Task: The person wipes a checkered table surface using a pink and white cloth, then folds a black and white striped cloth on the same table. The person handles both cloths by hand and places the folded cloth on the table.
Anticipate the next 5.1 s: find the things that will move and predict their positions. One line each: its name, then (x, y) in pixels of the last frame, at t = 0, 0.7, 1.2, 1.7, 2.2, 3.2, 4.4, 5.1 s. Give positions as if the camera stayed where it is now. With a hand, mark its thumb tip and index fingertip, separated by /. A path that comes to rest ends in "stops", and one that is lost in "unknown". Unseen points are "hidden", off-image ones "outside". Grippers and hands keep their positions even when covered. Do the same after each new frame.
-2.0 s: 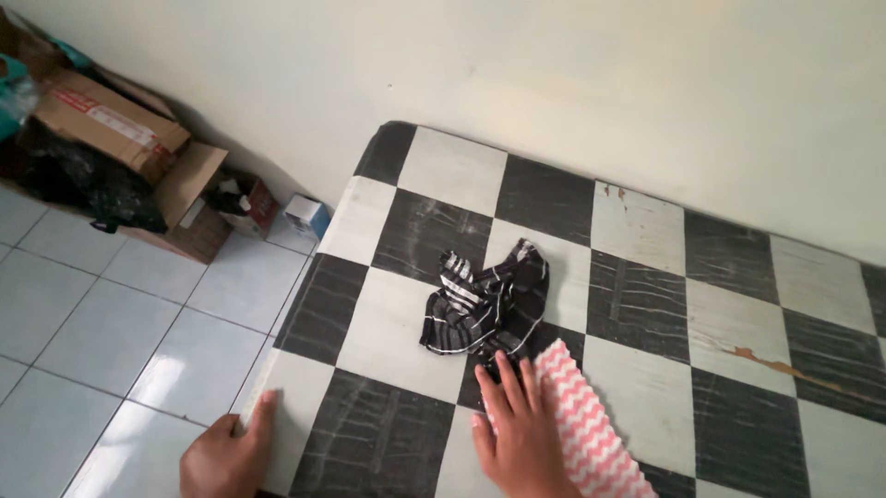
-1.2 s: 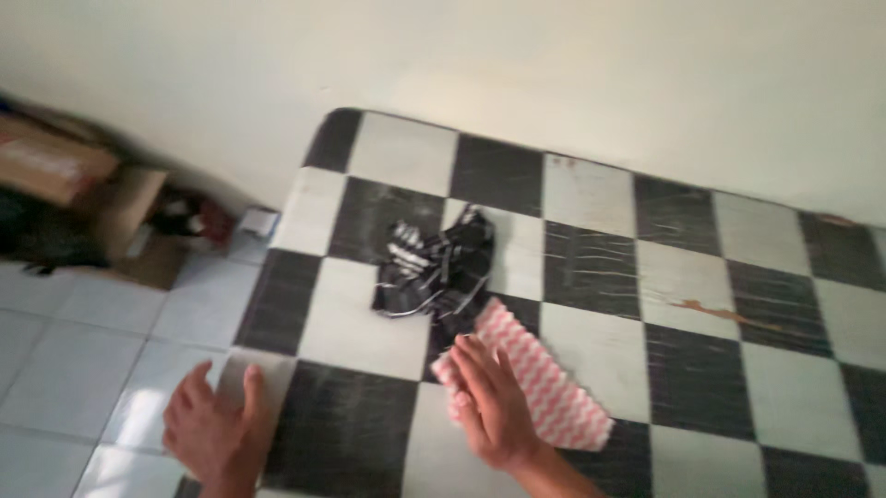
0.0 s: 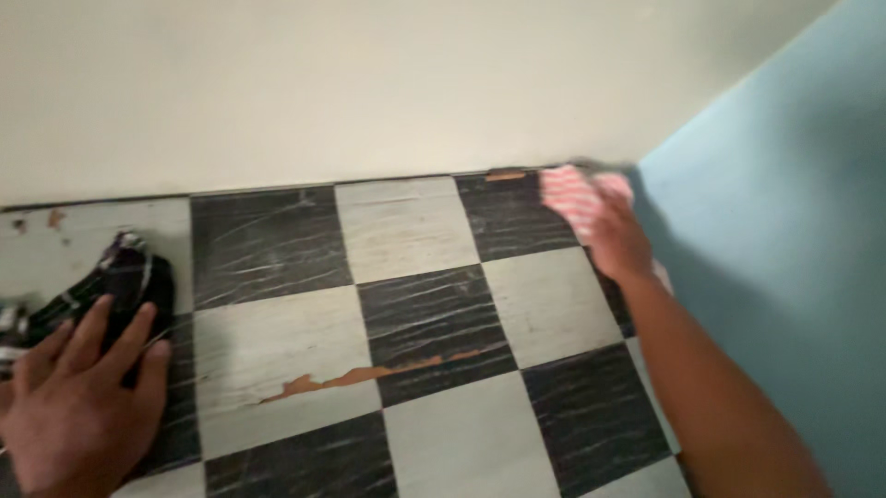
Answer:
pink and white zigzag cloth: (598, 214) (411, 224) outside outside outside hidden outside hidden
black and white striped cloth: (97, 311) outside hidden hidden hidden hidden hidden hidden
left hand: (159, 355)/(141, 323) (119, 376)/(115, 343) unknown
right hand: (592, 222)/(596, 205) (388, 220)/(403, 187) outside outside outside outside outside unknown

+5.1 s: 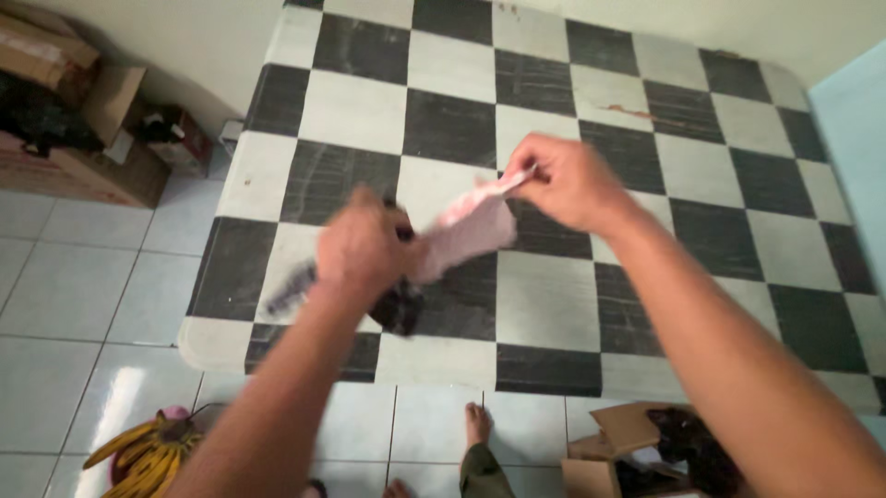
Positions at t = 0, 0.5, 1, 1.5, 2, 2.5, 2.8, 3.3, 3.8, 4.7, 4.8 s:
pink and white zigzag cloth: (467, 228) (519, 283) (542, 274) (512, 282) (328, 299) (519, 320) (632, 321) (796, 322) (863, 324) (455, 242) (393, 247)
black and white striped cloth: (371, 284) (377, 331) (491, 317) (374, 308) (216, 292) (328, 292) (418, 280) (583, 241) (605, 226) (326, 172) (319, 166)
left hand: (422, 253)/(407, 236) (452, 298)/(438, 297) (531, 286)/(514, 287) (402, 257)/(387, 255) (231, 219)/(220, 226) (352, 236)/(339, 234) (447, 232)/(432, 229) (615, 206)/(597, 203) (636, 189)/(621, 184) (349, 129)/(336, 133) (344, 132)/(333, 135)
right hand: (510, 188)/(512, 180) (574, 328)/(570, 321) (586, 339)/(578, 327) (508, 301)/(513, 247) (282, 343)/(287, 285) (493, 336)/(493, 292) (614, 335)/(605, 292) (778, 329)/(771, 291) (842, 320)/(856, 290) (417, 244)/(432, 203) (357, 257)/(367, 210)

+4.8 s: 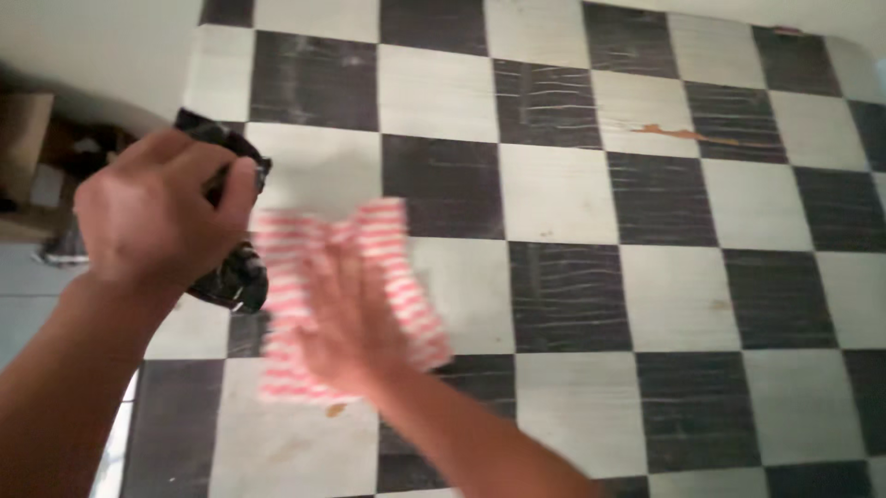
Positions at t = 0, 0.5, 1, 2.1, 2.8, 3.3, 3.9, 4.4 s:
pink and white zigzag cloth: (346, 302) (205, 307) (459, 177) (883, 229) (610, 97) (294, 66) outside (522, 31)
black and white striped cloth: (208, 221) (122, 238) (358, 166) (565, 124) (326, 87) (177, 104) (160, 73) (407, 39)
left hand: (245, 164)/(230, 169) (191, 188)/(172, 194) (407, 126)/(386, 135) (597, 99)/(571, 101) (353, 48)/(328, 61) (225, 99)/(205, 103) (261, 79)/(247, 85) (487, 29)/(475, 37)
right hand: (296, 320)/(309, 251) (129, 331)/(147, 227) (400, 182)/(406, 129) (851, 216)/(868, 190) (577, 89)/(589, 55) (249, 77)/(257, 29) outside (504, 29)/outside

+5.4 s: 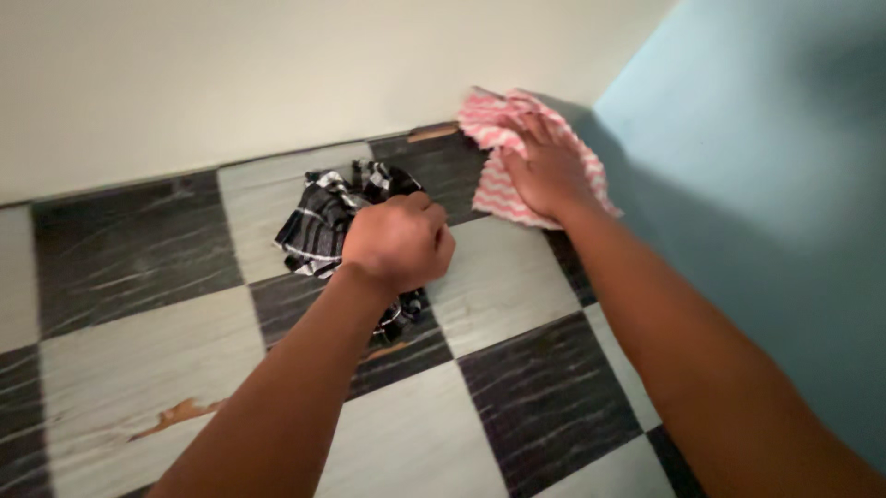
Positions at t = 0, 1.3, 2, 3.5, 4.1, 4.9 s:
pink and white zigzag cloth: (533, 159) (622, 327) outside outside outside outside
black and white striped cloth: (353, 235) (501, 311) (634, 470) outside outside hidden
left hand: (445, 225)/(430, 232) (592, 311)/(568, 317) (735, 486)/(702, 482) outside outside unknown
right hand: (505, 155)/(504, 120) (633, 286)/(637, 288) (759, 459)/(750, 453) outside outside outside

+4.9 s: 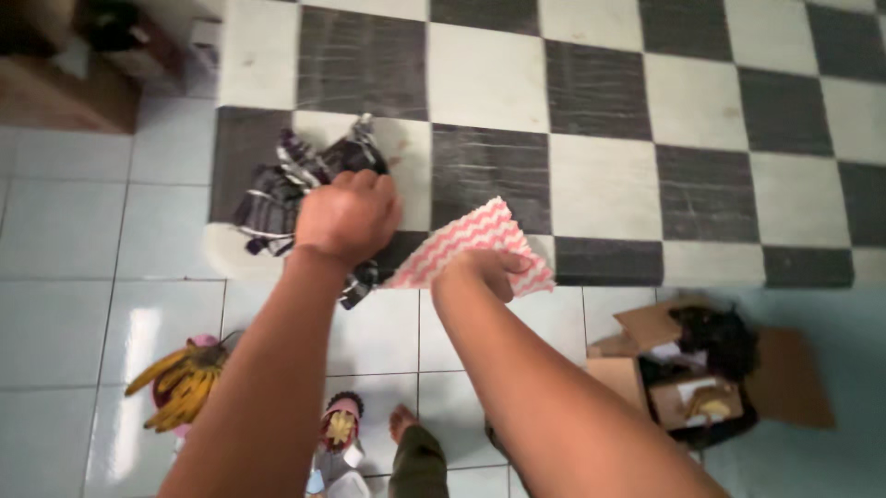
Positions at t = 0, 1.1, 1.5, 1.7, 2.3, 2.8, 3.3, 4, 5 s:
pink and white zigzag cloth: (473, 253) (121, 228) (127, 180) (255, 205) (300, 38) outside outside (286, 94) (275, 23)
black and white striped cloth: (312, 201) (167, 319) (212, 273) (228, 281) (150, 140) (265, 92) (242, 82) (148, 39) outside
left hand: (396, 196)/(380, 202) (116, 255)/(117, 262) (143, 223)/(144, 221) (171, 234)/(171, 244) (192, 64)/(187, 89) (328, 30)/(317, 55) (302, 19)/(296, 47) outside outside
right hand: (526, 263)/(479, 279) (68, 174)/(63, 189) (45, 183)/(65, 150) (215, 238)/(213, 207) (246, 72)/(259, 80) outside outside outside outside

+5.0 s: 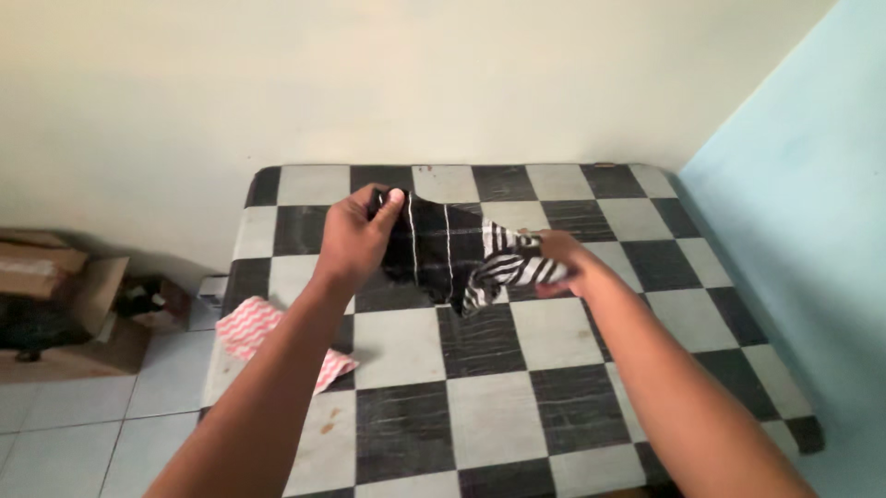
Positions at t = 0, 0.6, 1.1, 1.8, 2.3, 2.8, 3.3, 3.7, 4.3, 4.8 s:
black and white striped cloth: (457, 255) (495, 225) (516, 224) (516, 322) (540, 209) (579, 202) (552, 145) (496, 262) (490, 329) (483, 338)
left hand: (401, 194)/(402, 205) (468, 130)/(441, 159) (470, 251)/(465, 254) (479, 286)/(470, 277) (484, 174)/(472, 157) (511, 203)/(506, 204) unknown
right hand: (514, 229)/(517, 238) (553, 216)/(560, 219) (585, 257)/(574, 243) (501, 279)/(511, 277) (577, 158)/(564, 157) (683, 70)/(671, 72) (727, 96)/(724, 101) (630, 343)/(633, 339) (606, 310)/(616, 303) (604, 363)/(607, 364)

